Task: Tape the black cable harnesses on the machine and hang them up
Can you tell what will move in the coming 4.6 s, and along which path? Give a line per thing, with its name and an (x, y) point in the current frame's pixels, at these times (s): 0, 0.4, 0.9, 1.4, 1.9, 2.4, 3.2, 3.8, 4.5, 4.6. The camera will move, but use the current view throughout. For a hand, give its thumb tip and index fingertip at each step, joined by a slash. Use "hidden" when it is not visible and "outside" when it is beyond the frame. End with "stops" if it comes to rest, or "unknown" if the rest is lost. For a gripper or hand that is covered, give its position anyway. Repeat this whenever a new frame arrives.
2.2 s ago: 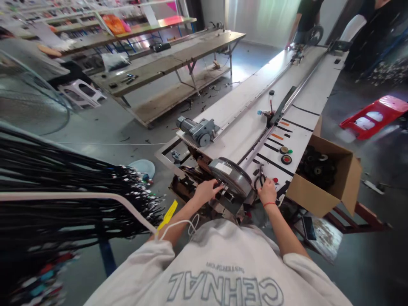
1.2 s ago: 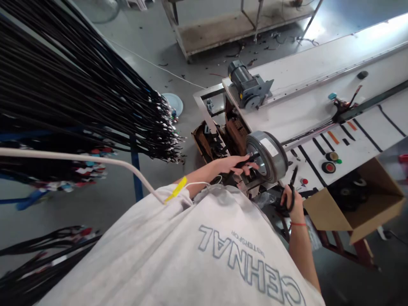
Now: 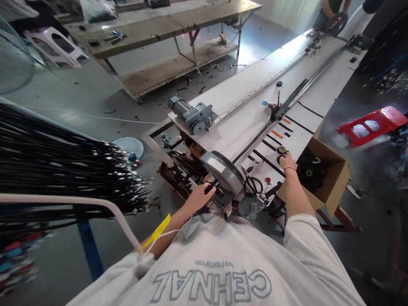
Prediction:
black cable harness: (209, 187) (202, 201) (202, 196) (202, 198) (202, 199) (208, 188) (209, 185) (206, 185) stops
left hand: (215, 189)/(212, 193) (206, 210)/(197, 216) (207, 199)/(205, 202) (206, 201)/(204, 205) (206, 201)/(203, 206) (212, 191)/(208, 200) (202, 191)/(202, 198) (202, 189)/(204, 196) (207, 190)/(207, 195) (208, 191)/(208, 194)
right hand: (282, 158)/(287, 154) (282, 159)/(287, 154) (281, 159)/(288, 153) (280, 160)/(288, 153) (280, 159)/(288, 153) (281, 162)/(286, 155) (213, 184)/(214, 184) (211, 184)/(214, 184) (206, 183)/(206, 176) (205, 183)/(204, 177)

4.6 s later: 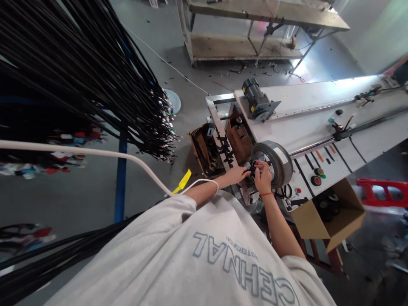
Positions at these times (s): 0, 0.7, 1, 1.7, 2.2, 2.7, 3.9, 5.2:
black cable harness: (251, 170) (234, 179) (234, 177) (248, 173) (234, 176) (230, 180) (246, 174) (244, 174)
left hand: (251, 174)/(247, 177) (233, 184)/(229, 188) (232, 183)/(228, 186) (249, 179)/(246, 179) (226, 185)/(224, 185) (221, 187)/(217, 190) (245, 178)/(242, 179) (243, 178)/(238, 182)
right hand: (257, 166)/(256, 161) (299, 190)/(299, 200) stops

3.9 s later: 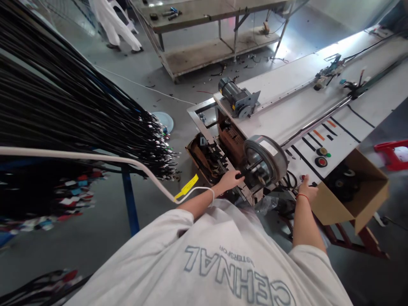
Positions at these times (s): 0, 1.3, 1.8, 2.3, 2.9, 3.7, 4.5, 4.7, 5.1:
black cable harness: (244, 174) (241, 175) (243, 172) (237, 176) (230, 180) (245, 171) (239, 174) (244, 170) (244, 170)
right hand: (305, 176)/(311, 187) (305, 176)/(310, 187) (305, 176)/(310, 187) (305, 176)/(311, 187) (304, 176)/(310, 187) (304, 176)/(311, 187) (305, 176)/(310, 186) (305, 176)/(310, 186) (305, 171)/(320, 172)

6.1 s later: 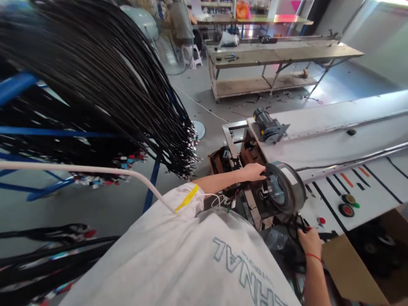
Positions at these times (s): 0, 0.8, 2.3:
black scissors: (298, 227) (283, 228) (300, 227)
black cable harness: (265, 173) (262, 174) (300, 172)
left hand: (264, 178)/(263, 174) (263, 177)/(262, 175) (256, 179)/(259, 172)
right hand: (299, 228)/(302, 227) (268, 205)/(250, 212) (298, 218)/(289, 226)

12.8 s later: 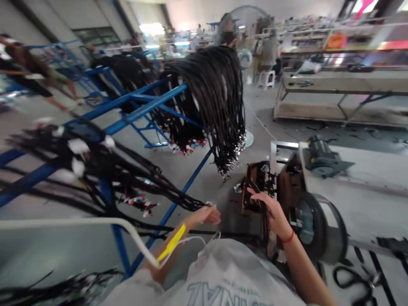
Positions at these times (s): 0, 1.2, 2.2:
black cable harness with blue and white connectors: hidden (318, 234) (342, 244)
left hand: (218, 202)/(217, 211) (310, 245)/(288, 245) (301, 234)/(310, 239)
right hand: (259, 203)/(249, 201) (330, 215)/(330, 199) outside

